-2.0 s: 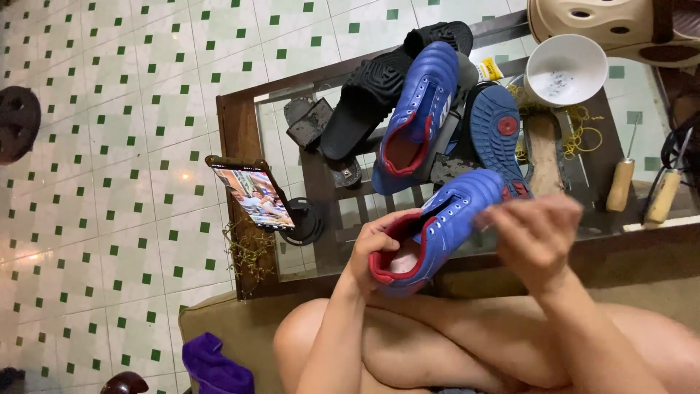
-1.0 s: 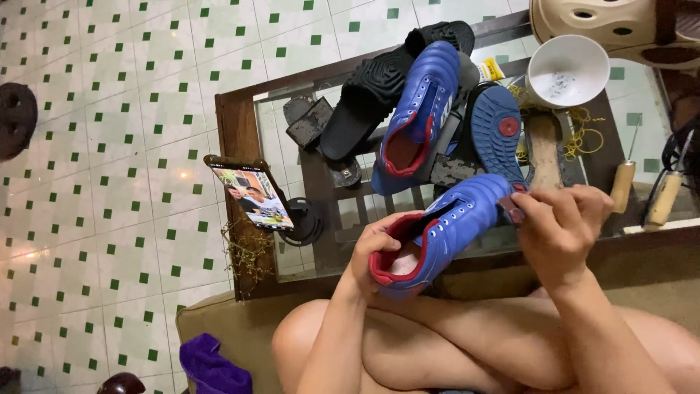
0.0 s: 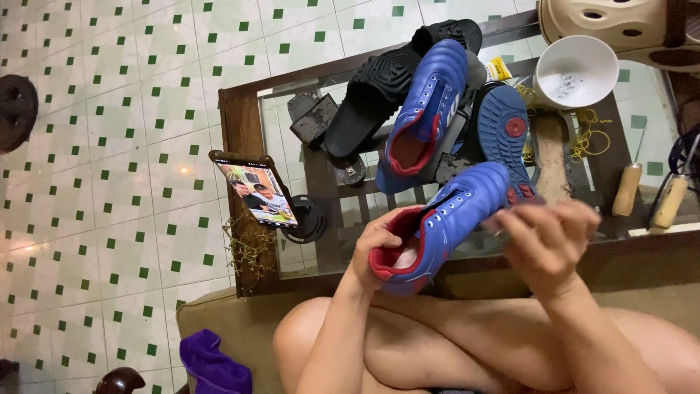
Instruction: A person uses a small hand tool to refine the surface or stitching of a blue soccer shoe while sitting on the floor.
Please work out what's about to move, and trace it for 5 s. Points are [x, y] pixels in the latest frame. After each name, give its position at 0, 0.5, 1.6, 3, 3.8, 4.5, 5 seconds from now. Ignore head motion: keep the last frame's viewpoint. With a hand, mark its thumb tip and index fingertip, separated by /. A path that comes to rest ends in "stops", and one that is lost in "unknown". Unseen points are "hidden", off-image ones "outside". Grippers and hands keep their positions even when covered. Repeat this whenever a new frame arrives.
small piece of sandpaper: [505, 216] [506, 212] [471, 242] [498, 211] [495, 212] [496, 217] [503, 209]
right hand: [494, 210]/[500, 214] [489, 215]/[499, 210] [476, 236]/[465, 240] [476, 218]/[488, 212] [496, 208]/[483, 212] [490, 220]/[484, 219] [505, 205]/[502, 206]

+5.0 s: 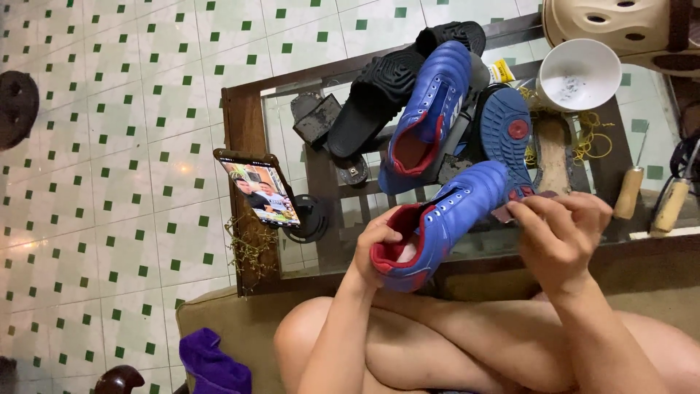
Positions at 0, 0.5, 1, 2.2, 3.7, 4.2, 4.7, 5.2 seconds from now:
blue soccer shoe with red lining: [440, 225] [447, 229] [445, 229] [446, 229] [440, 227] [444, 238] [455, 252] [444, 291]
small piece of sandpaper: [511, 209] [511, 217] [477, 238] [476, 244] [482, 230] [451, 321] [461, 327] [487, 364]
left hand: [393, 237]/[422, 209] [400, 240]/[429, 211] [402, 242]/[427, 208] [403, 242]/[427, 208] [399, 242]/[422, 207] [412, 247]/[428, 219] [444, 306]/[427, 209] [449, 320]/[436, 250]
right hand: [512, 206]/[509, 207] [493, 216]/[503, 213] [485, 235]/[477, 229] [472, 241]/[470, 245] [495, 217]/[485, 220] [469, 318]/[452, 315] [473, 326]/[456, 323] [494, 368]/[485, 362]

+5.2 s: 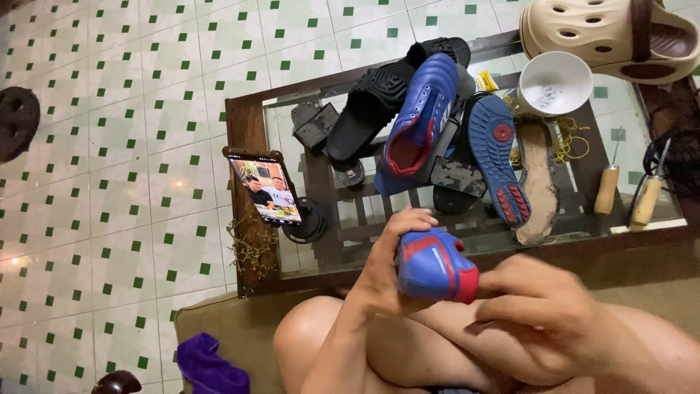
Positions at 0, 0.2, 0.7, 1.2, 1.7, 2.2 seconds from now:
blue soccer shoe with red lining: [435, 264] [435, 268] [435, 287] [424, 275] [430, 246] [444, 230]
small piece of sandpaper: [477, 326] [451, 330] [452, 280] [454, 245] [452, 312] [461, 275]
left hand: [441, 294]/[428, 226] [437, 298]/[431, 231] [429, 315]/[449, 253] [421, 310]/[432, 233] [435, 277]/[410, 206] [310, 224]/[267, 208]
right hand: [483, 329]/[475, 324] [449, 325]/[457, 312] [459, 289]/[446, 283] [478, 239]/[462, 246] [462, 313]/[451, 310] [470, 282]/[457, 273]

